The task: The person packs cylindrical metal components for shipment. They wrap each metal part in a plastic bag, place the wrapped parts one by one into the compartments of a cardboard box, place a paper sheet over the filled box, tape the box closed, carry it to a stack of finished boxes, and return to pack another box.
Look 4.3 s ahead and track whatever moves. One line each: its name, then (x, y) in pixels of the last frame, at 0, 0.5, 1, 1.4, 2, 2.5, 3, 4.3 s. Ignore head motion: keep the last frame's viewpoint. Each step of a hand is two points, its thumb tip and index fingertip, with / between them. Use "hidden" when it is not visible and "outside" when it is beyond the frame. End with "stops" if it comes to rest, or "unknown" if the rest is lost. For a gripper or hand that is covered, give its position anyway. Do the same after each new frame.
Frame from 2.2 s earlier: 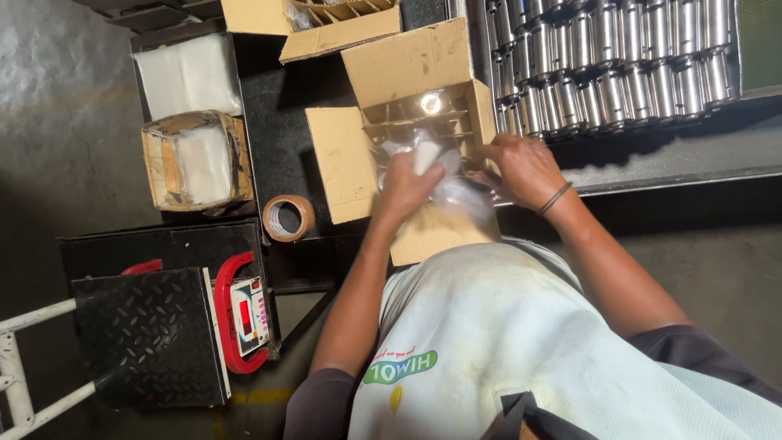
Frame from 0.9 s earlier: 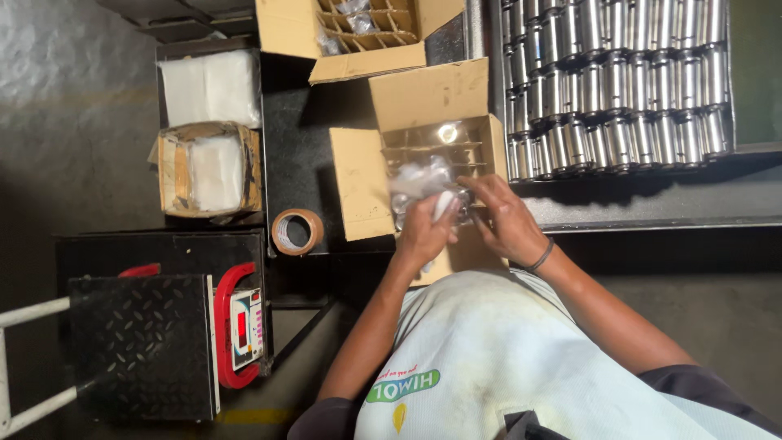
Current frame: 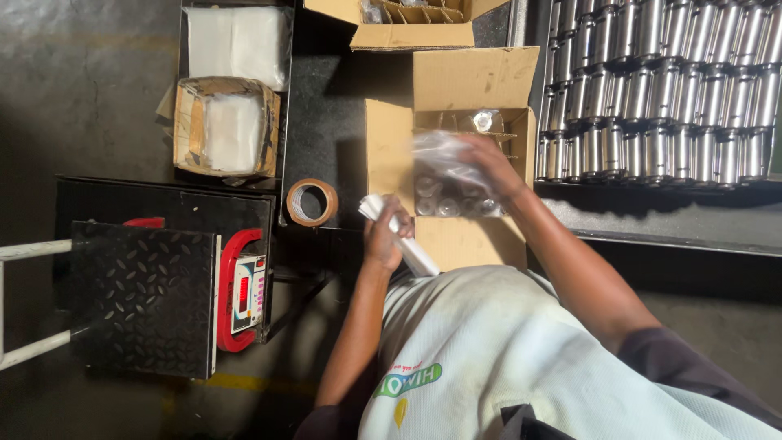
folded bunch of plastic bags: (401, 238) (441, 221) (460, 181) (445, 176) (418, 208) (417, 224) (428, 207) (460, 186)
steel cylinder: (452, 156) (435, 164) hidden hidden hidden hidden hidden hidden
clear plastic bag: hidden hidden (490, 187) (477, 175) (459, 185) (456, 185) hidden hidden
steel cylinder: hidden hidden hidden (574, 95) (476, 195) hidden hidden hidden
clear plastic bag: hidden hidden hidden hidden hidden hidden (481, 181) (477, 226)
left hand: (394, 199)/(399, 207) (426, 192)/(438, 179) (479, 192)/(475, 187) (464, 176)/(456, 178) (422, 169)/(429, 174) (419, 205)/(427, 197) (444, 175)/(450, 168) (489, 189)/(486, 200)
right hand: (451, 172)/(437, 156) (453, 188)/(454, 177) (518, 195)/(513, 167) (556, 111)/(579, 127) (472, 201)/(466, 183) (451, 182)/(464, 161) (496, 167)/(494, 172) (506, 203)/(482, 199)

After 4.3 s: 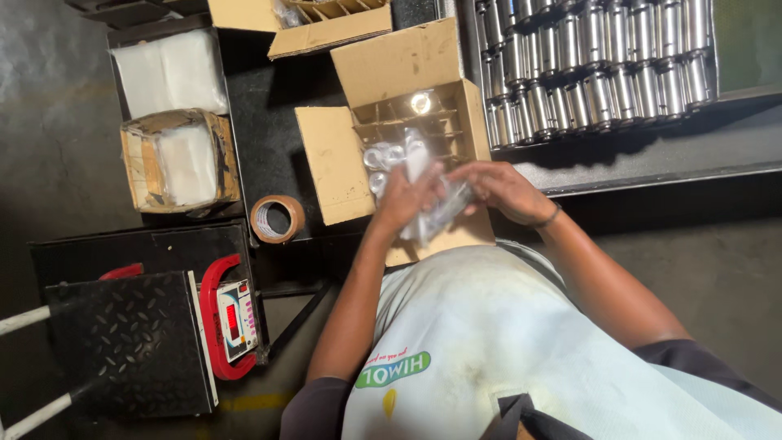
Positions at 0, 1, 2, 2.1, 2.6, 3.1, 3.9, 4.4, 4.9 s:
folded bunch of plastic bags: (415, 171) (391, 223) (419, 197) (408, 191) (421, 173) (379, 171) (401, 205) (397, 222) (408, 206)
clear plastic bag: (440, 208) (409, 128) stops
steel cylinder: (450, 203) (411, 126) stops
clear plastic bag: hidden hidden (438, 174) (448, 172) (460, 138) (404, 158) (440, 197) (454, 169) (442, 162)
steel cylinder: hidden hidden hidden hidden hidden (533, 129) (445, 199) (462, 168) (444, 163)
left hand: (444, 167)/(445, 179) (387, 186)/(387, 183) (414, 173)/(417, 160) (406, 172)/(414, 163) (442, 167)/(439, 169) (398, 168)/(391, 165) (406, 172)/(416, 171) (400, 193)/(400, 186) (412, 193)/(417, 163)
right hand: (465, 178)/(442, 179) (415, 138)/(410, 122) (449, 159)/(448, 150) (461, 150)/(455, 150) (473, 141)/(472, 131) (491, 150)/(520, 124) (449, 185)/(429, 191) (444, 178)/(444, 156) (435, 166)/(451, 144)

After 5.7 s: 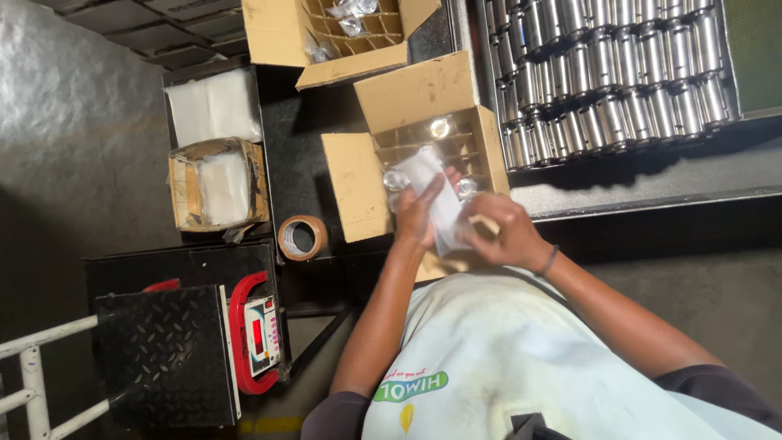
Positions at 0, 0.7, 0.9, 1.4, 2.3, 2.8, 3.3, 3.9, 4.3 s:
folded bunch of plastic bags: (437, 202) (431, 184) (453, 197) (414, 188) (408, 227) (432, 220) (446, 212) (462, 199) (418, 188)
clear plastic bag: (450, 222) (492, 215) (473, 197) (452, 172) (456, 174) (449, 167) stops
steel cylinder: hidden hidden hidden (523, 92) (458, 173) (449, 167) stops
clear plastic bag: hidden hidden hidden hidden hidden (439, 212) (448, 193) (474, 204) (454, 183)
left hand: (441, 177)/(445, 165) (450, 189)/(449, 187) (476, 196)/(475, 198) (432, 180)/(425, 182) (414, 200)/(414, 202) (425, 200)/(425, 186) (440, 196)/(448, 180) (486, 199)/(486, 196) (436, 188)/(433, 195)
right hand: (455, 239)/(456, 222) (490, 204)/(481, 206) (471, 216)/(468, 184) (511, 112)/(530, 124) (461, 195)/(460, 177) (446, 189)/(453, 181) (469, 176)/(467, 180) (468, 222)/(457, 186) (584, 101)/(617, 86)

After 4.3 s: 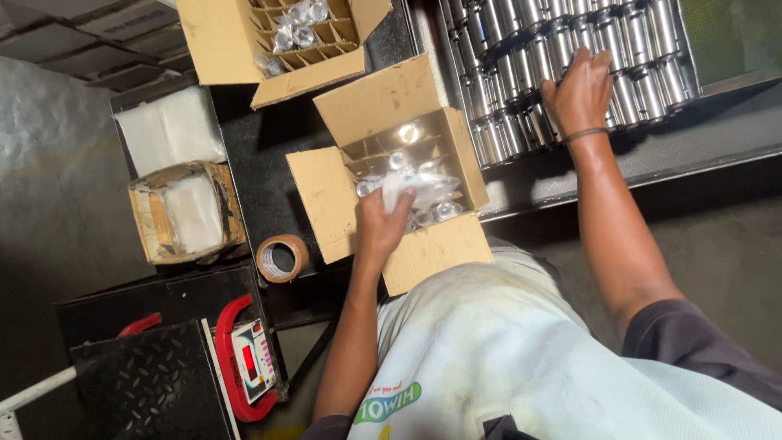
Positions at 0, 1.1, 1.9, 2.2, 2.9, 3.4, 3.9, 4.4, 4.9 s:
folded bunch of plastic bags: (392, 193) (450, 211) (392, 227) (400, 228) (411, 191) (383, 196) (430, 200) (382, 238) (389, 232)
clear plastic bag: (428, 186) (425, 161) (434, 143) (422, 147) (416, 150) stops
steel cylinder: (586, 51) (465, 173) (438, 141) (422, 147) (416, 150) stops
clear plastic bag: hidden hidden hidden hidden (467, 211) (419, 188) (418, 183) (378, 157) (383, 164)
steel cylinder: hidden hidden hidden hidden hidden (563, 53) (449, 189) (383, 154) (379, 158)
left hand: (410, 192)/(408, 198) (442, 214)/(448, 189) (401, 204)/(400, 205) (400, 208)/(397, 192) (422, 189)/(417, 189) (398, 191)/(390, 202) (436, 197)/(437, 182) (372, 208)/(378, 213) (384, 213)/(393, 195)
right hand: (547, 85)/(578, 68) (495, 172)/(475, 181) (428, 155)/(424, 142) (420, 161)/(434, 144) (462, 187)/(463, 188) (509, 97)/(541, 71) (464, 197)/(448, 178) (393, 158)/(389, 144) (382, 151)/(387, 135)

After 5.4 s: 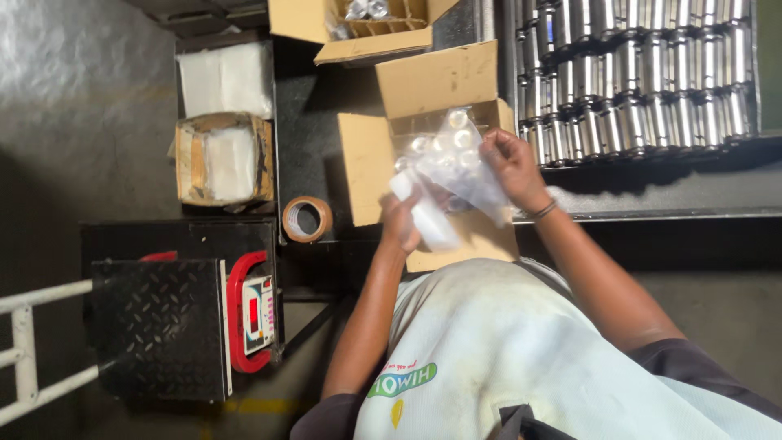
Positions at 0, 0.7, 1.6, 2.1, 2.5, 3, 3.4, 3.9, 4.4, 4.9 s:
folded bunch of plastic bags: (423, 211) (418, 181) (395, 222) (407, 235) (420, 239) (423, 220) (419, 204) (464, 188) (454, 181) (471, 196)
clear plastic bag: (467, 175) (448, 182) (427, 187) (406, 145) (411, 148) (403, 153) stops
steel cylinder: hidden (562, 113) (435, 184) (406, 138) (411, 143) (401, 156) stops
clear plastic bag: hidden hidden hidden hidden hidden hidden (476, 177) (495, 197) (480, 171) (521, 189)
left hand: (418, 190)/(424, 184) (431, 182)/(419, 197) (384, 182)/(391, 192) (405, 203)/(405, 205) (421, 208)/(423, 207) (429, 198)/(431, 189) (421, 187)/(428, 179) (480, 198)/(480, 190) (470, 174)/(463, 173) (471, 203)/(477, 190)
right hand: (476, 156)/(474, 162) (517, 132)/(549, 113) (427, 172)/(422, 171) (425, 159)/(403, 131) (404, 162)/(404, 151) (400, 156)/(393, 134) (485, 158)/(484, 168) (506, 200)/(519, 165) (565, 169)/(551, 186) (532, 183)/(509, 177)

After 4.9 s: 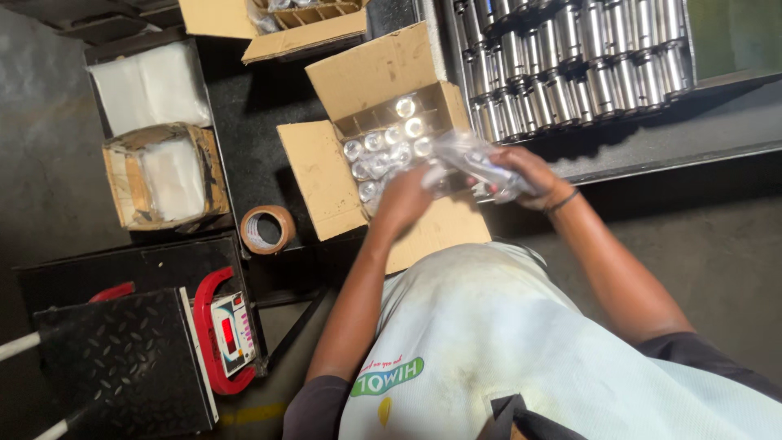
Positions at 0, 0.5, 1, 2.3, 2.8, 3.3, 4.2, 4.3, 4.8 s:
folded bunch of plastic bags: (431, 178) (370, 216) (374, 204) (432, 177) (410, 170) (386, 201) (394, 212) (404, 210) (431, 176)
clear plastic bag: (479, 165) (428, 187) (443, 170) hidden hidden hidden hidden hidden hidden
steel cylinder: (489, 167) (430, 174) hidden hidden hidden hidden hidden hidden hidden
clear plastic bag: hidden hidden hidden (458, 210) (434, 174) (433, 192) (445, 139) (438, 150) hidden
steel cylinder: hidden hidden hidden hidden (516, 121) (445, 202) (445, 137) hidden hidden
left hand: (432, 186)/(437, 172) (430, 213)/(422, 201) (378, 178)/(386, 162) (467, 180)/(460, 184) (423, 160)/(414, 160) (395, 170)/(399, 172) (400, 196)/(405, 176) (405, 187)/(412, 174) (412, 175)/(415, 160)
right hand: (489, 158)/(465, 155) (432, 190)/(430, 179) (452, 175)/(450, 163) (459, 193)/(453, 161) (526, 130)/(518, 144) (452, 192)/(446, 180) (445, 157)/(442, 136) (441, 161)/(435, 143) (454, 150)/(449, 155)

